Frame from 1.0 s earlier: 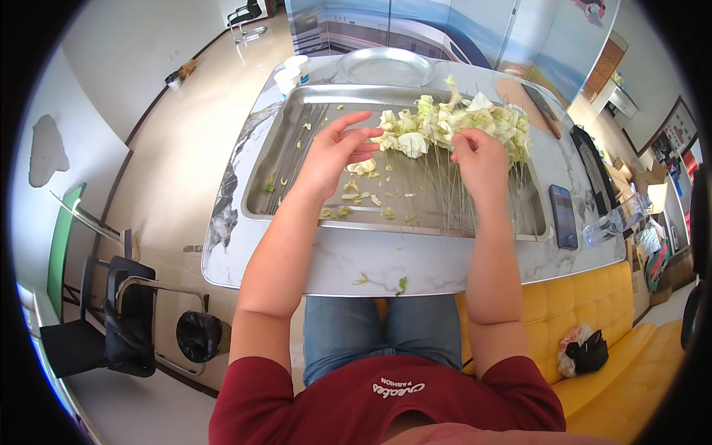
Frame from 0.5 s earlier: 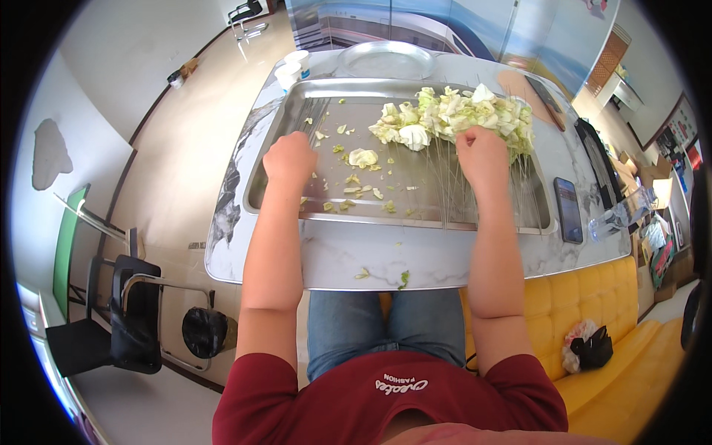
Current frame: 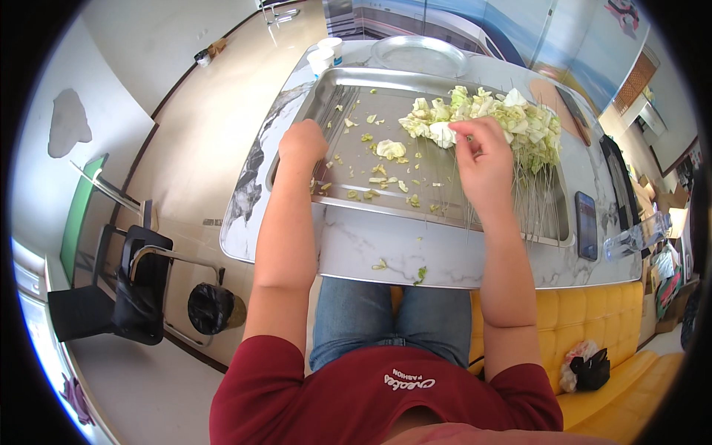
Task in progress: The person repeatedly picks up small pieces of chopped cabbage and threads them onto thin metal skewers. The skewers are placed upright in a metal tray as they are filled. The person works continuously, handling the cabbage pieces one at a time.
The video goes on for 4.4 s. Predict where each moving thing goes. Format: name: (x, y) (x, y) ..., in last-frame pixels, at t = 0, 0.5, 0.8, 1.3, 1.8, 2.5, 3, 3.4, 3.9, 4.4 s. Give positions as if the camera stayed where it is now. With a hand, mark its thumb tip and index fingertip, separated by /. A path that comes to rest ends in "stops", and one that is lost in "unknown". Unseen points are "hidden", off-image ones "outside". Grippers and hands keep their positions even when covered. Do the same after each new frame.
thin metal skewer: hidden (450, 154) (455, 148) (452, 167) (427, 171) (430, 173) (425, 168) (421, 170) stops
pale cabbage piece: (390, 149) (393, 150) (394, 151) (356, 101) (366, 91) (377, 90) (350, 86) (353, 89) (366, 96) (367, 91)
left hand: (316, 147)/(310, 140) (423, 167)/(424, 170) (382, 152)/(387, 143) (350, 108)/(348, 106) (357, 97)/(357, 94) (367, 103)/(362, 95) (344, 95)/(345, 89) (346, 95)/(348, 93) (355, 102)/(357, 100) (356, 96)/(354, 92)
right hand: (459, 137)/(454, 127) (466, 125)/(449, 120) (467, 125)/(450, 123) (456, 133)/(443, 132) (420, 165)/(414, 175) (421, 164)/(415, 175) (418, 166)/(412, 176) (413, 169)/(409, 179) stops

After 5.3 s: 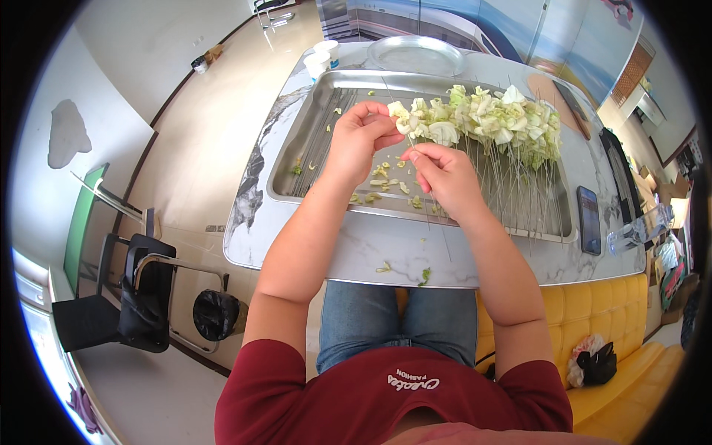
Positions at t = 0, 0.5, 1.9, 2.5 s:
pale cabbage piece: (400, 116) (419, 127) (401, 123) (410, 120)
left hand: (389, 118)/(389, 112) (405, 125)/(403, 120) (391, 113)/(394, 119) (402, 112)/(410, 120)
right hand: (414, 156)/(405, 164) (426, 145)/(421, 146) (407, 158)/(401, 160) (413, 154)/(406, 152)

